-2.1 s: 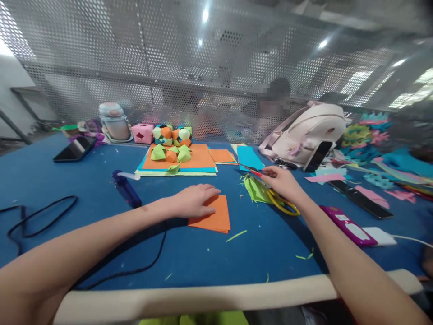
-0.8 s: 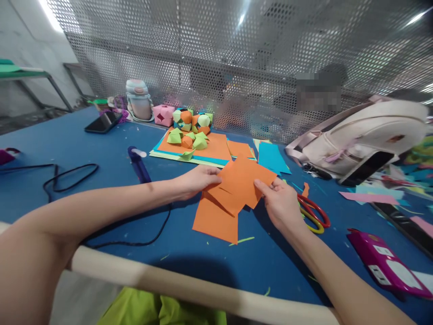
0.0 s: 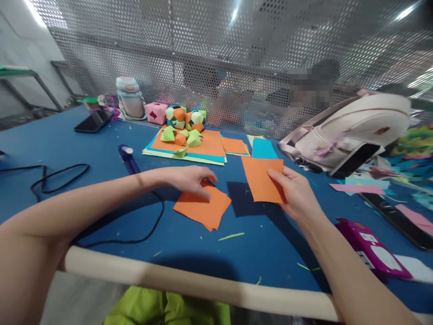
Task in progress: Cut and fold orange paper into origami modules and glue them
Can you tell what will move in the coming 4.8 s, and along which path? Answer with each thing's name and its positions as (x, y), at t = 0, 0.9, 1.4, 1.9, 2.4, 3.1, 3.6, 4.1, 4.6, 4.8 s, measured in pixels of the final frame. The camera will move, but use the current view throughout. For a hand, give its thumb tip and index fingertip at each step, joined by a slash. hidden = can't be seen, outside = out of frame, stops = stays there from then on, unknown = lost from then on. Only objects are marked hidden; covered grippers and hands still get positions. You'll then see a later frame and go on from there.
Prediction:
orange paper square: (264, 180) (242, 197) (241, 192) (257, 178) (229, 187) (216, 155) (214, 156) (212, 182) (206, 177) (203, 175)
small stack of orange paper squares: (205, 206) (208, 205) (209, 206) (211, 193) (219, 204) hidden hidden hidden hidden hidden
fanned stack of orange paper squares: (200, 214) (200, 214) (200, 214) (200, 214) (200, 214) (202, 232) (237, 196) (262, 172) (240, 188) (238, 186)
left hand: (210, 197)/(215, 186) (207, 207)/(208, 189) (207, 206)/(214, 185) (213, 186)/(210, 184) (227, 175)/(230, 176) (209, 146)/(205, 145) (207, 149)/(209, 145) (209, 176)/(214, 169) (202, 174)/(207, 166) (199, 175)/(206, 164)
right hand: (266, 169)/(264, 166) (244, 182)/(240, 179) (243, 182)/(240, 178) (258, 175)/(256, 169) (236, 183)/(236, 175) (214, 223)/(210, 191) unknown

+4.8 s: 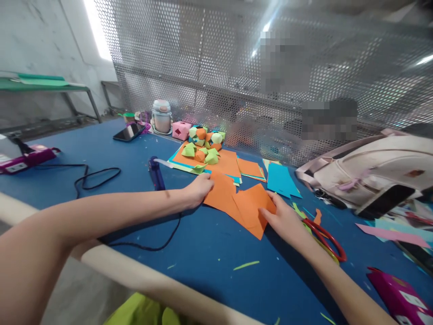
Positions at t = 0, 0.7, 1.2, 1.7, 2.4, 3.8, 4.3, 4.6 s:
orange paper square: (222, 193) (221, 201) (221, 199) (219, 199) (219, 207) (228, 226) (224, 226) (220, 232)
small stack of orange paper squares: hidden (206, 209) (204, 199) (202, 203) hidden (222, 196) stops
left hand: (217, 192)/(225, 183) (215, 192)/(213, 190) (207, 194)/(209, 189) (204, 195)/(206, 190) (218, 192)/(216, 189) (217, 204)/(220, 207) (214, 204)/(222, 206) (205, 209)/(209, 212)
right hand: (262, 208)/(259, 192) (267, 203)/(270, 188) (267, 203)/(267, 193) (220, 228)/(213, 212) (238, 201)/(237, 197) (231, 216)/(231, 213) (237, 221)/(227, 214) (236, 228)/(219, 219)

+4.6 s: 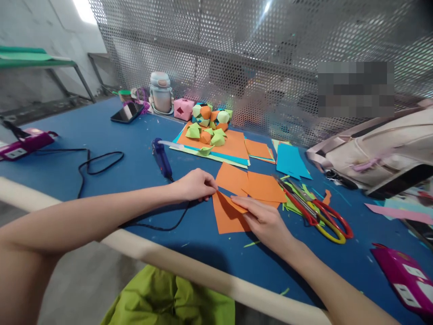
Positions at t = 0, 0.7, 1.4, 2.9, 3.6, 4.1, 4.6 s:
orange paper square: (230, 213) (224, 219) (224, 220) (223, 219) (222, 219) (223, 222) (223, 224)
left hand: (214, 192)/(217, 195) (208, 191)/(213, 195) (207, 191)/(211, 194) (212, 193)/(212, 196) (211, 189)/(213, 193) (216, 206)/(215, 208) (222, 223)/(215, 207)
right hand: (246, 209)/(229, 201) (239, 220)/(218, 209) (235, 220)/(219, 213) (232, 222)/(216, 216) stops

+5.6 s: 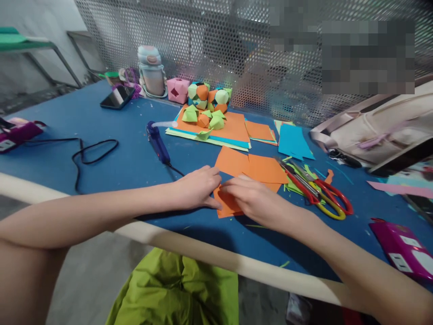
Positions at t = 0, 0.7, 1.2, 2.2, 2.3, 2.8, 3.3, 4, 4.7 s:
orange paper square: (228, 204) (233, 204) (227, 204) (234, 206) (234, 204) (226, 160) (219, 165) (217, 160) (220, 168)
scissors with red and yellow handles: (319, 191) (319, 191) (319, 191) (319, 191) (319, 191) (319, 197) (316, 193) (317, 192) (348, 166)
left hand: (221, 210)/(215, 191) (221, 210)/(214, 192) (219, 209)/(212, 192) (227, 201)/(235, 192) (225, 201)/(233, 189) (234, 170)/(229, 163) (227, 173)/(229, 168) (223, 169)/(225, 163) (227, 165)/(230, 164)
right hand: (233, 194)/(221, 197) (265, 203)/(248, 207) (238, 206)/(226, 205) (262, 196)/(246, 198) (266, 188)/(252, 187) (306, 178)/(303, 182) (309, 176)/(307, 179) (323, 192)/(312, 178) (328, 169)/(327, 146)

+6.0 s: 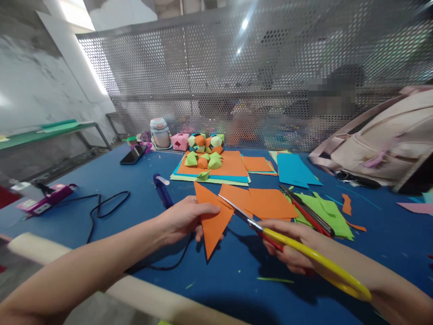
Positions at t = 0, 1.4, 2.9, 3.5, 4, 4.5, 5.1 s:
orange paper square: (213, 218) (213, 223) (219, 228) (221, 231) (225, 239) (227, 236) (228, 241)
scissors with red and yellow handles: (276, 237) (267, 238) (263, 240) (258, 240) stops
left hand: (222, 210)/(225, 219) (223, 215)/(226, 221) (224, 212)/(228, 213) (224, 208)/(225, 212) (229, 216)/(233, 217) (225, 207)/(216, 212) (226, 211)/(218, 216)
right hand: (276, 246)/(252, 240) (258, 255)/(245, 232) (254, 261)/(241, 230) (250, 257)/(238, 226) (248, 259)/(237, 227) (248, 257)/(239, 224) (248, 256)/(236, 226)

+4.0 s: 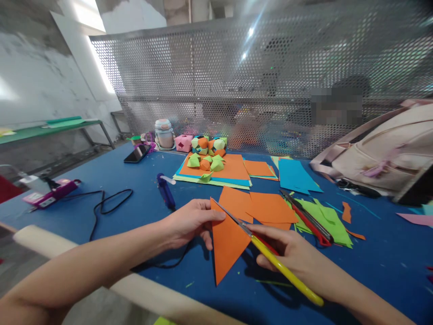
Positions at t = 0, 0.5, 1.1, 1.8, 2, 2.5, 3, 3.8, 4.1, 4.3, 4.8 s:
orange paper square: (227, 239) (229, 237) (229, 242) (229, 228) (228, 224) (234, 225) (228, 225) (243, 232) (243, 236) stops
scissors with red and yellow handles: (258, 242) (258, 240) (258, 240) (275, 215) (275, 216) (287, 219) stops
left hand: (231, 217)/(235, 219) (227, 208)/(219, 213) (229, 212)/(220, 217) (219, 202)/(217, 203) (219, 199)/(218, 200) (226, 198)/(231, 206) (228, 230)/(232, 202) (232, 241)/(244, 234) (237, 238)/(243, 234) (229, 235)/(236, 229) (220, 226)/(233, 224)
right hand: (249, 260)/(238, 229) (248, 258)/(240, 226) (248, 257)/(237, 228) (278, 216)/(274, 211) (270, 216)/(264, 214) (250, 231)/(245, 237) (248, 230)/(250, 242) (248, 230)/(250, 230) (249, 234)/(249, 235) (253, 234)/(245, 230) (262, 230)/(251, 226)

